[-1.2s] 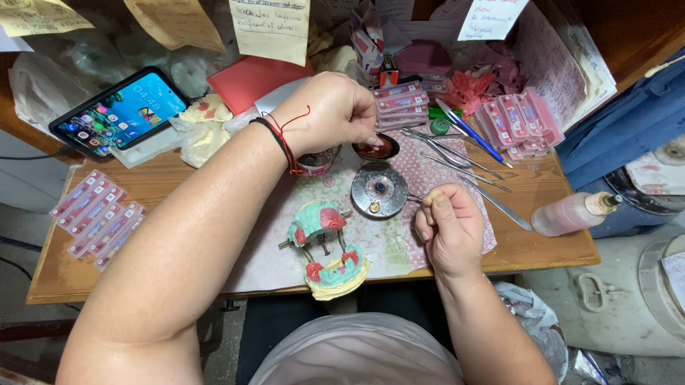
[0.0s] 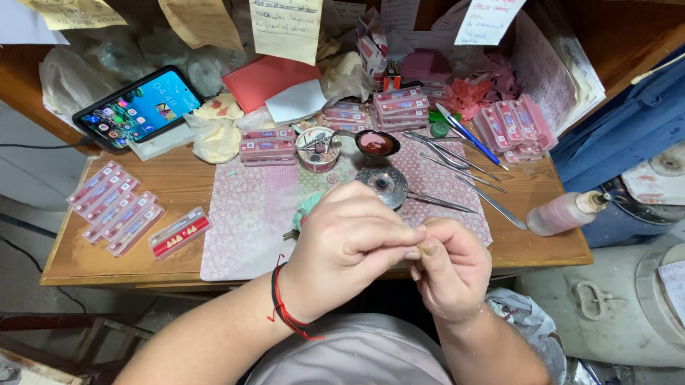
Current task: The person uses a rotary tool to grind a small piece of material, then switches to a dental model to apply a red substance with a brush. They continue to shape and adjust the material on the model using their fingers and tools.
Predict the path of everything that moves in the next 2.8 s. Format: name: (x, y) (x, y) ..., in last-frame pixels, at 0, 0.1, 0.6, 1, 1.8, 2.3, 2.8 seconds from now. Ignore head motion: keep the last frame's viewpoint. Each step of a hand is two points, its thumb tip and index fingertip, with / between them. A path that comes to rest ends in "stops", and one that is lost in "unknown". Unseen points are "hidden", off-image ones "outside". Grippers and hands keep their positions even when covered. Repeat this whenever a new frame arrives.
small ivory denture tooth: hidden hidden (362, 263) (226, 290) outside outside outside
left hand: (417, 248)/(421, 239) (418, 256)/(424, 249) (366, 270)/(363, 259) (231, 289)/(223, 290) outside outside outside
right hand: (429, 242)/(415, 252) (431, 249)/(416, 259) (526, 267)/(512, 288) (543, 357)/(562, 319) outside outside outside

